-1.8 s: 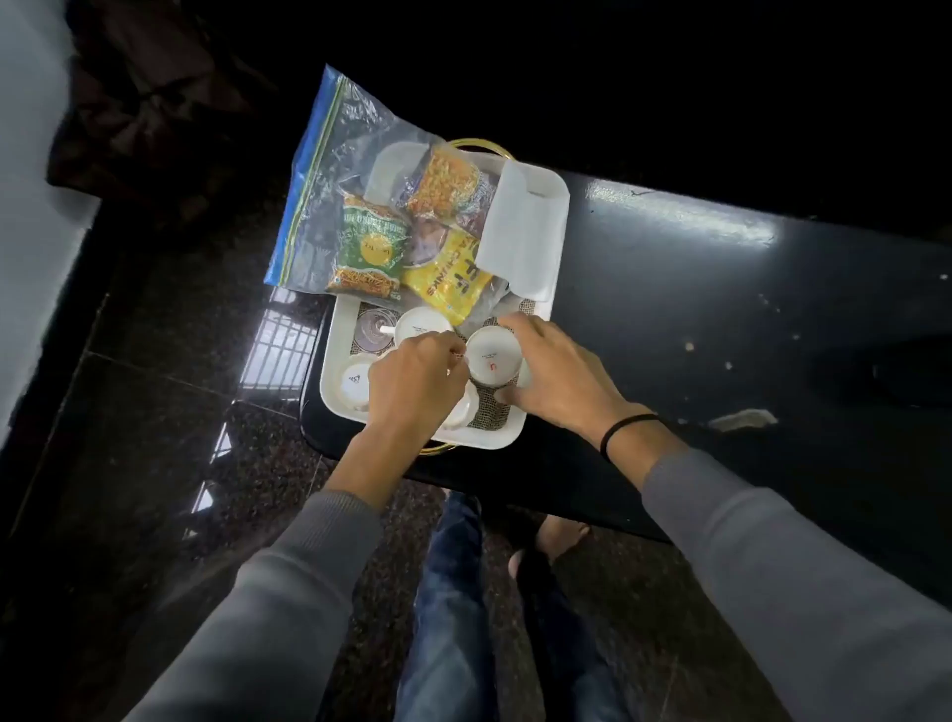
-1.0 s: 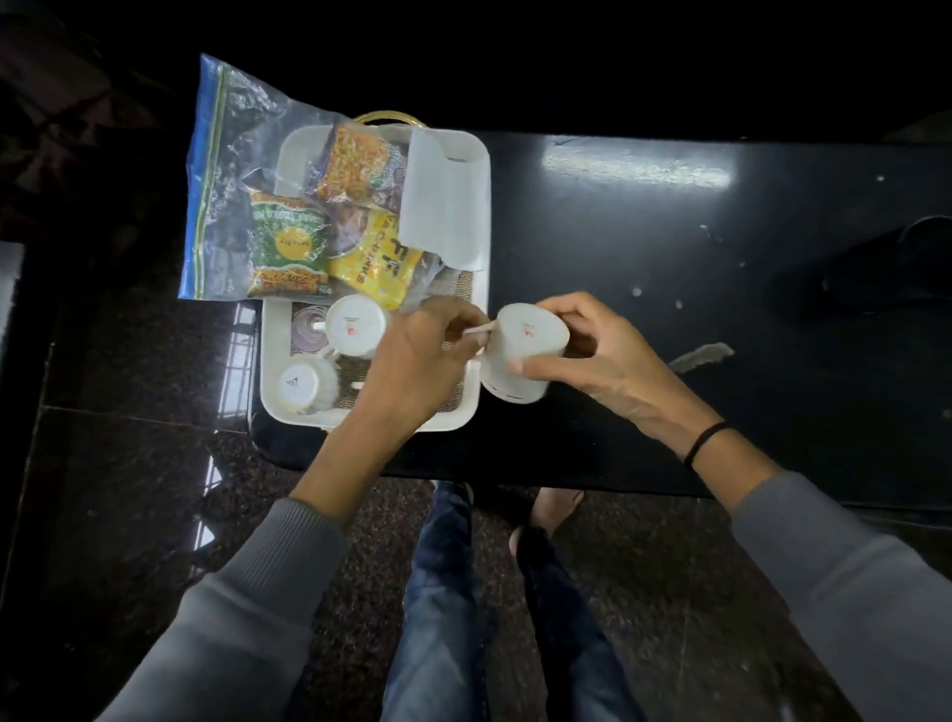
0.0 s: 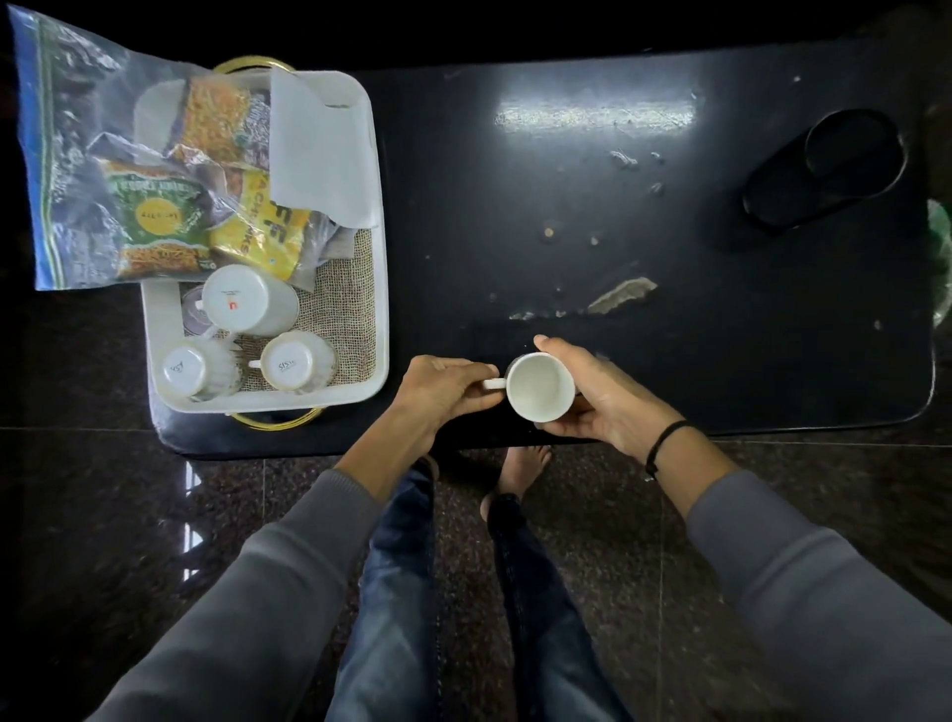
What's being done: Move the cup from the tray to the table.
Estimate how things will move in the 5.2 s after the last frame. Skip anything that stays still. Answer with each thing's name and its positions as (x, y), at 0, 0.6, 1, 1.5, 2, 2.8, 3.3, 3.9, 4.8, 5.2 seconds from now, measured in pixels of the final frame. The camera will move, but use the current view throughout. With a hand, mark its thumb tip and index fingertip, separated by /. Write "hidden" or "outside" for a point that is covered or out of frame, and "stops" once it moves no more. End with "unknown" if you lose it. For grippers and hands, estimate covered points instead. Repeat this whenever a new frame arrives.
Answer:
white mug: (247, 301) (247, 301) (247, 301) (251, 296) (252, 257) (660, 269) (667, 363) (644, 374) (619, 368) (619, 368)
left hand: (497, 376)/(496, 381) (425, 319)/(438, 328) (247, 279)/(219, 241) (275, 312)/(228, 257) (283, 267)/(233, 213) (644, 253)/(651, 265) (602, 337)/(620, 317) (576, 337)/(594, 322) (337, 320)/(342, 291) (315, 384)/(291, 315)
right hand: (533, 336)/(556, 362) (480, 265)/(504, 299) (266, 268)/(277, 278) (255, 269)/(255, 280) (272, 215)/(284, 249) (666, 275)/(689, 225) (649, 403)/(662, 322) (637, 414)/(634, 347) (363, 336)/(365, 312) (318, 373)/(311, 334)

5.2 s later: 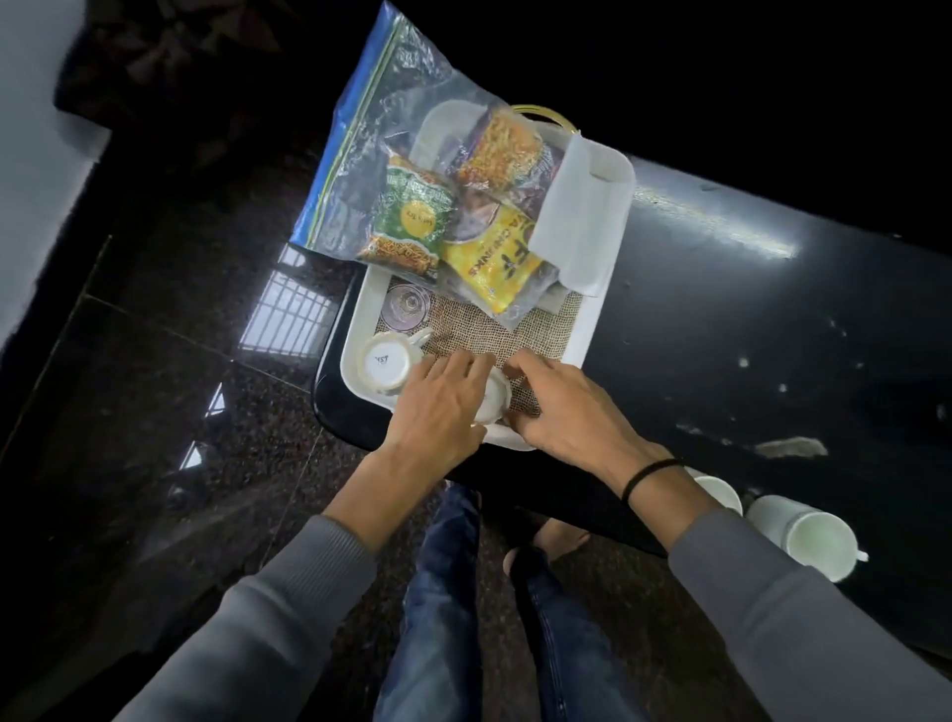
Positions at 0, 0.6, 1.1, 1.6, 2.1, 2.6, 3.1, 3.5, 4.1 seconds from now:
small white ribbed teacup: (491, 395) (571, 361) (725, 409) (729, 431) (717, 422) stops
small white ribbed teacup: (390, 362) (390, 362) (390, 362) (390, 362) (390, 362) (390, 362) (405, 354) (413, 354) (560, 311)
left hand: (487, 420)/(491, 348) (609, 403)/(570, 322) (712, 397)/(693, 376) (715, 408)/(709, 406) (702, 406)/(696, 400) (619, 364)/(622, 358) (426, 372)/(408, 313) (428, 381)/(406, 317) (572, 262)/(585, 293)
right hand: (500, 413)/(506, 375) (548, 417)/(566, 322) (728, 391)/(725, 401) (732, 390)/(732, 435) (721, 380)/(726, 432) (676, 355)/(731, 353) (427, 343)/(452, 326) (421, 332)/(435, 324) (598, 266)/(584, 282)

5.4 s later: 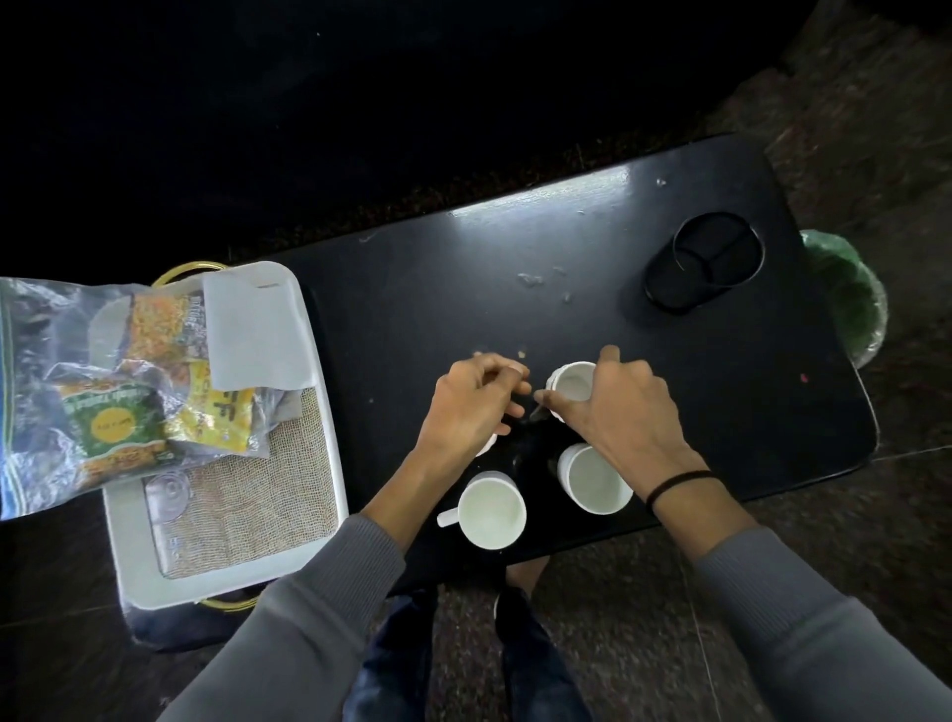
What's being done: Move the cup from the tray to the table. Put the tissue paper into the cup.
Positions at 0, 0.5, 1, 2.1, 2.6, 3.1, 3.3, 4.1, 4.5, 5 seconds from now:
white tissue paper: (257, 332) (257, 332) (257, 332) (225, 343) (278, 377) (356, 360) (399, 334) (748, 259) (722, 267) (686, 267)
left hand: (509, 369)/(526, 372) (450, 359)/(472, 360) (249, 372)/(239, 351) (162, 356)/(166, 344) (153, 343)/(171, 341) (267, 355)/(278, 343) (319, 326)/(327, 313) (601, 263)/(630, 258) (625, 267)/(650, 262) (622, 265)/(649, 260)
right hand: (535, 392)/(604, 372) (505, 354)/(546, 346) (273, 371)/(292, 353) (219, 374)/(264, 259) (231, 364)/(244, 337) (326, 351)/(328, 326) (391, 327)/(387, 299) (845, 225)/(834, 219) (827, 216)/(834, 233) (758, 228)/(766, 208)

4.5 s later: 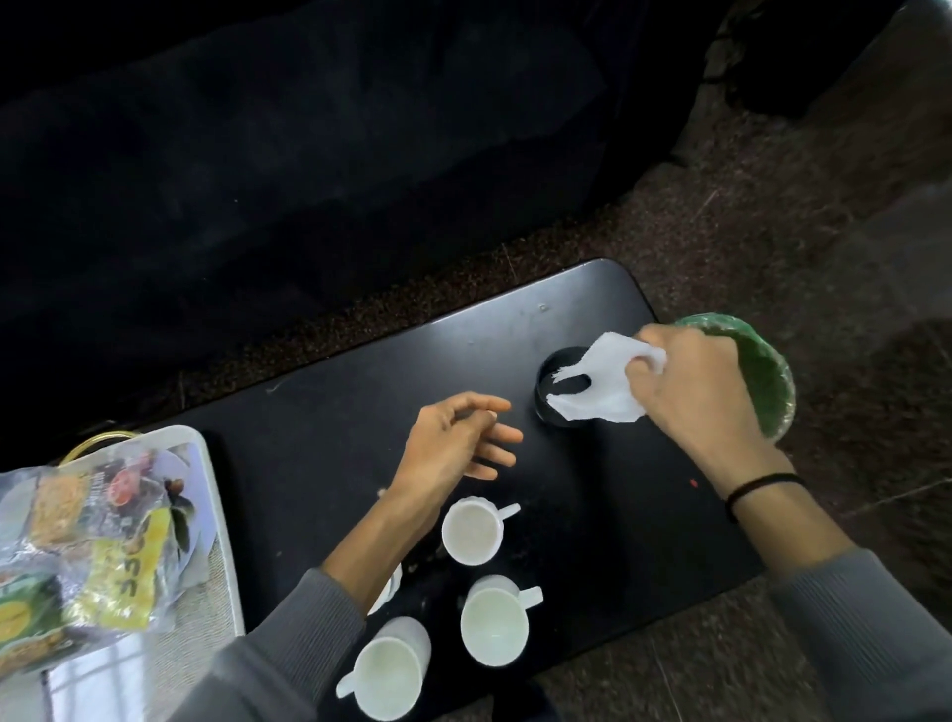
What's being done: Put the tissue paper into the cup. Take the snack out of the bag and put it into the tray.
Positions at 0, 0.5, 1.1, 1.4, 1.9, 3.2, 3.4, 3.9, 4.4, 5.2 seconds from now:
white tissue paper: (605, 380) (581, 375) (603, 366) stops
clear zip bag with blue seal: (77, 558) (77, 558) (77, 558) (77, 558) (77, 558) (72, 575) (83, 579) (99, 571) (77, 582) (90, 606)
green snack packet: (27, 622) (27, 622) (27, 622) (27, 622) (27, 622) outside outside outside outside outside
maroon and orange snack packet: (82, 503) (82, 503) (82, 503) (82, 503) (82, 503) (24, 521) (27, 524) (21, 527) (11, 553) (49, 597)
yellow snack packet: (123, 573) (123, 573) (123, 573) (123, 573) (123, 573) (44, 653) (55, 658) (50, 649) (45, 641) outside
left hand: (485, 415)/(508, 409) (486, 411)/(511, 404) (425, 419)/(445, 412) (297, 462)/(312, 454) (59, 582)/(71, 568) outside outside outside outside outside
right hand: (648, 361)/(656, 375) (602, 366)/(609, 345) (468, 395)/(484, 394) (317, 449)/(330, 444) (72, 566)/(83, 563) outside outside outside outside outside

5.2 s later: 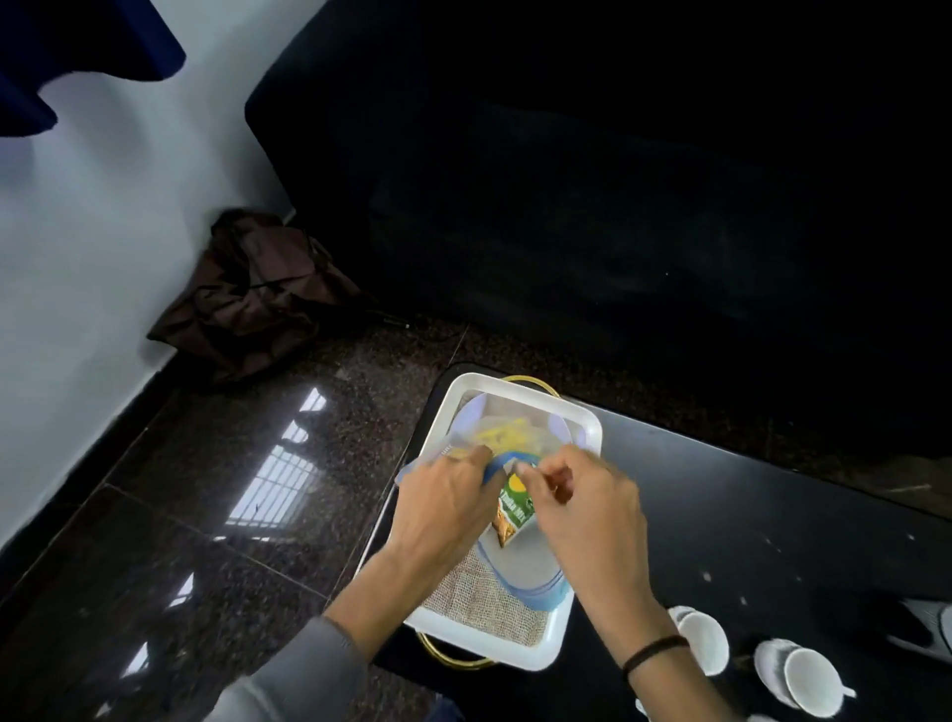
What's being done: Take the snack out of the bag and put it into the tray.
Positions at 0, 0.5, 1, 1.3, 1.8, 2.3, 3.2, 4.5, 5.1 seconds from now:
clear zip bag with blue seal: (513, 499) (535, 526) (531, 524) (552, 525) (513, 494) (495, 520) (517, 554) (532, 540) (515, 573)
green snack packet: (513, 503) (531, 509) (546, 499) (533, 500) (553, 482) (656, 478) (536, 423) stops
maroon and orange snack packet: (503, 474) (486, 494) (494, 508) (486, 520) (469, 510) (455, 535) (476, 566) (557, 548) (675, 478)
yellow snack packet: (506, 439) (504, 445) (493, 443) (496, 447) (451, 447) (447, 470) (474, 496) (493, 502) (482, 547)
left hand: (502, 456)/(480, 466) (458, 467)/(453, 479) (489, 463)/(452, 439) (500, 468)/(479, 465) (444, 460)/(430, 467) (431, 475)/(415, 476) (452, 501)/(445, 500) (470, 514)/(468, 515) (442, 547)/(450, 545)
right hand: (519, 460)/(535, 480) (580, 537)/(575, 541) (533, 510)/(530, 513) (512, 493)/(522, 493) (571, 487)/(561, 493) (667, 459)/(668, 475) (578, 447)/(584, 436) (595, 552)/(592, 554) (671, 466)/(663, 470)

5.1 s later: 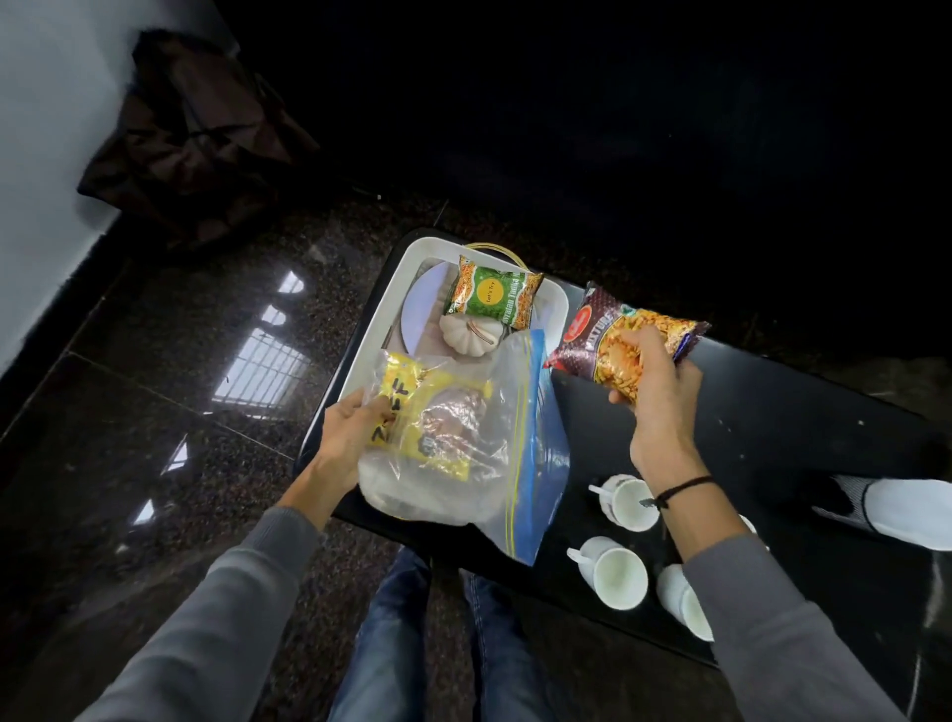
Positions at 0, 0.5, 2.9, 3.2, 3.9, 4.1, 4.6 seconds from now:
clear zip bag with blue seal: (464, 441) (453, 474) (453, 428) (442, 427) (400, 518) (383, 523) (405, 502)
maroon and orange snack packet: (625, 344) (475, 333) (447, 333) stops
yellow snack packet: (431, 415) (422, 430) (472, 424) (562, 410) (540, 379) (476, 406) (459, 422)
left hand: (389, 413)/(395, 410) (383, 417)/(388, 420) (363, 379)/(383, 410) (374, 411)/(379, 417) (342, 466)/(354, 476) (328, 467)/(340, 471) (342, 460)/(358, 465)
right hand: (625, 335)/(618, 341) (487, 331)/(498, 336) (514, 416)/(494, 422) (561, 420)/(563, 420) (545, 379)/(547, 378) (482, 410)/(489, 406) (500, 429)/(509, 434)

